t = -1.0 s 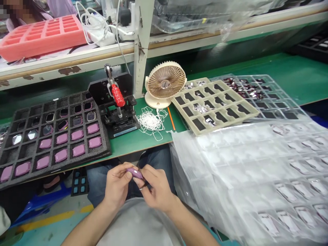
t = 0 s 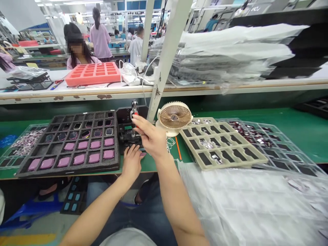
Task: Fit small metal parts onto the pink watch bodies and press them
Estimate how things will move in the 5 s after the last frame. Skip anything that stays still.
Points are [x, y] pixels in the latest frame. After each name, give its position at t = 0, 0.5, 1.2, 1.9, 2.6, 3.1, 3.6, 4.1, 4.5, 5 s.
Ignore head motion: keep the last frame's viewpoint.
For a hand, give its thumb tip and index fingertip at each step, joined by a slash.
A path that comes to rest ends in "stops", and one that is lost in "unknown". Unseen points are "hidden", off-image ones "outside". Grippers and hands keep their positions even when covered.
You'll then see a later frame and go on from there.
pink watch body: [142, 154] [138, 168] [135, 139] [130, 138] [130, 139] hidden hidden hidden hidden hidden
pink watch body: hidden [133, 141] [154, 146] [65, 146] [54, 149] stops
pink watch body: [97, 133] [97, 133] [97, 133] [97, 133] [97, 133] [97, 133] [97, 132] [105, 142] [126, 171] [127, 181]
black tweezers: [147, 159] [143, 147] [160, 153] [64, 148] [140, 74] [142, 133] [150, 162] [150, 169] [147, 183] [150, 196]
red-handled press lever: [136, 114] [132, 90] [132, 90] [132, 90] [132, 90] [135, 119] [138, 121] stops
left hand: [140, 156]/[144, 153] [134, 167]/[139, 162] [133, 146]/[138, 140] [137, 147]/[135, 138] [135, 150]/[134, 139] [117, 157]/[122, 151] [104, 132]/[101, 129] [104, 142]/[104, 137] [131, 172]/[132, 158] [132, 183]/[135, 165]
right hand: [141, 129]/[134, 119] [141, 143]/[136, 140] [153, 150]/[153, 142] [61, 151]/[64, 144] [131, 76]/[137, 82] [136, 126]/[133, 119] [164, 149]/[151, 154] [145, 169]/[144, 165] [136, 178]/[134, 173] [136, 189]/[131, 184]

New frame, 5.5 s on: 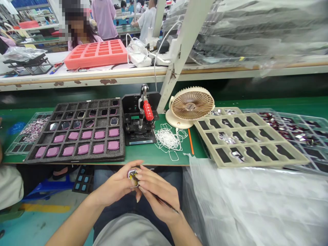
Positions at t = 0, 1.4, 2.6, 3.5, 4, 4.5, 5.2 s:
pink watch body: [133, 178] [138, 176] [155, 190] [150, 194] [149, 200] [151, 206] [178, 198]
black tweezers: [159, 199] [206, 177] [246, 148] [174, 205] [174, 203] [170, 198] [196, 221]
small metal part: hidden hidden [239, 149] [158, 201] hidden hidden hidden
left hand: [139, 181]/[144, 163] [138, 171]/[144, 166] [155, 187]/[155, 183] [153, 201]/[148, 192] [152, 207]/[149, 195] [154, 208]/[154, 204] [173, 198]/[173, 187]
right hand: [144, 188]/[140, 185] [199, 164]/[187, 161] [237, 155]/[244, 157] [160, 202]/[159, 200] [154, 213]/[159, 208] [153, 223]/[156, 196] [175, 210]/[181, 200]

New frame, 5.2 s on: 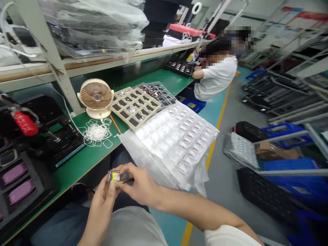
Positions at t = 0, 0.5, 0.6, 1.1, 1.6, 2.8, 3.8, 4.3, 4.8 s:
pink watch body: [114, 176] [117, 180] [120, 180] [115, 192] [97, 195] [94, 191] [88, 180] [73, 153] [78, 172]
black tweezers: [128, 180] [189, 165] [188, 164] [132, 179] [123, 191] [110, 195] hidden hidden [67, 145]
red-handled press lever: [25, 123] [25, 123] [25, 123] [25, 123] [25, 123] [25, 123] [25, 123] [42, 124] outside
pink watch back cover: [183, 167] [184, 167] [183, 166] [121, 177] [104, 186] [95, 190] [88, 178] hidden hidden
left hand: [111, 180]/[112, 170] [119, 177]/[118, 172] [120, 176]/[121, 170] [110, 193]/[116, 179] [94, 201]/[97, 183] [91, 191]/[91, 183] [86, 181]/[88, 174] [73, 151]/[74, 146] [85, 173]/[81, 164]
right hand: [115, 188]/[115, 176] [186, 165]/[186, 166] [185, 167]/[186, 166] [124, 177]/[123, 177] [108, 193]/[102, 186] [98, 195]/[101, 196] [87, 181]/[96, 188] [39, 128]/outside [68, 146]/[60, 146]

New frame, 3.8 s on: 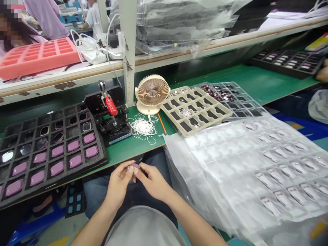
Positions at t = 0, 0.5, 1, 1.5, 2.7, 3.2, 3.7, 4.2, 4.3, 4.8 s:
pink watch body: hidden hidden [115, 127] [118, 129] outside [0, 177] stops
pink watch body: [134, 167] [124, 139] [125, 157] [122, 147] hidden hidden [113, 130] hidden hidden hidden
black tweezers: hidden hidden [120, 131] [121, 133] hidden [28, 90] [81, 51] [138, 119] [150, 133] [130, 154]
red-handled press lever: [110, 105] [114, 109] [96, 67] [96, 67] [96, 67] [96, 63] [96, 59] [111, 106] stops
left hand: [132, 168]/[133, 162] [125, 138]/[126, 134] [130, 159]/[128, 150] [120, 151]/[121, 143] [125, 132]/[116, 123] [122, 136]/[117, 126] [124, 147]/[122, 136] [64, 132]/[62, 132] [64, 130]/[62, 131] [49, 144]/[53, 136]
right hand: [134, 167]/[139, 178] [116, 111]/[99, 101] [121, 132]/[115, 130] [120, 131]/[116, 126] outside outside/[20, 96] [80, 61]/[76, 51] [127, 116]/[122, 115] [136, 120]/[132, 127] [137, 143]/[128, 154]

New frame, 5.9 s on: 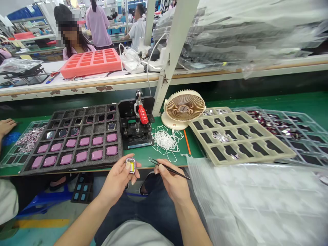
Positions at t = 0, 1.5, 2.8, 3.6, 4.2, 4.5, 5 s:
pink watch body: [131, 165] [135, 172] [145, 180] [152, 181] [148, 188] [150, 189] [155, 195]
black tweezers: [170, 169] [157, 187] [231, 182] [251, 146] [163, 196] [160, 191] [169, 185]
small metal part: hidden hidden hidden [238, 145] [153, 189] [152, 191] hidden
left hand: [132, 163]/[134, 155] [137, 170]/[138, 163] [148, 179]/[150, 176] [154, 184]/[153, 178] [148, 188]/[151, 178] [147, 190]/[154, 179] [149, 196]/[158, 186]
right hand: [160, 166]/[158, 160] [143, 180]/[139, 174] [215, 165]/[205, 164] [234, 146]/[231, 144] [160, 189]/[153, 190] [155, 190]/[152, 189] [155, 199]/[151, 192]

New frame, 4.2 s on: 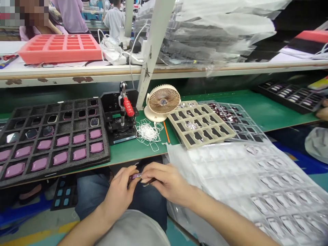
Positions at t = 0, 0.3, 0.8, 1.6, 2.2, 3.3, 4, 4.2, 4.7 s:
pink watch body: [136, 177] [137, 178] [143, 182] [148, 185] [154, 187] [130, 179] [129, 178] [135, 176] [135, 179]
black tweezers: [150, 182] [147, 178] [155, 171] [267, 145] [179, 187] [140, 201] [141, 186] [148, 169] [143, 173]
pink watch back cover: [251, 150] [251, 150] [251, 150] [267, 152] [187, 180] [131, 177] [138, 176] [146, 173] [150, 175]
left hand: [136, 177]/[138, 168] [135, 179]/[141, 168] [138, 184]/[145, 174] [150, 183]/[150, 178] [150, 185]/[154, 173] [129, 187]/[126, 172] [126, 177]/[125, 168] [133, 181]/[133, 168] [130, 178]/[138, 173]
right hand: [147, 176]/[141, 178] [143, 177]/[140, 178] [144, 186]/[139, 180] [259, 148]/[265, 151] [167, 180]/[163, 180] [140, 189]/[131, 182] [132, 183]/[131, 185] [141, 171]/[143, 185] [137, 170]/[138, 183]

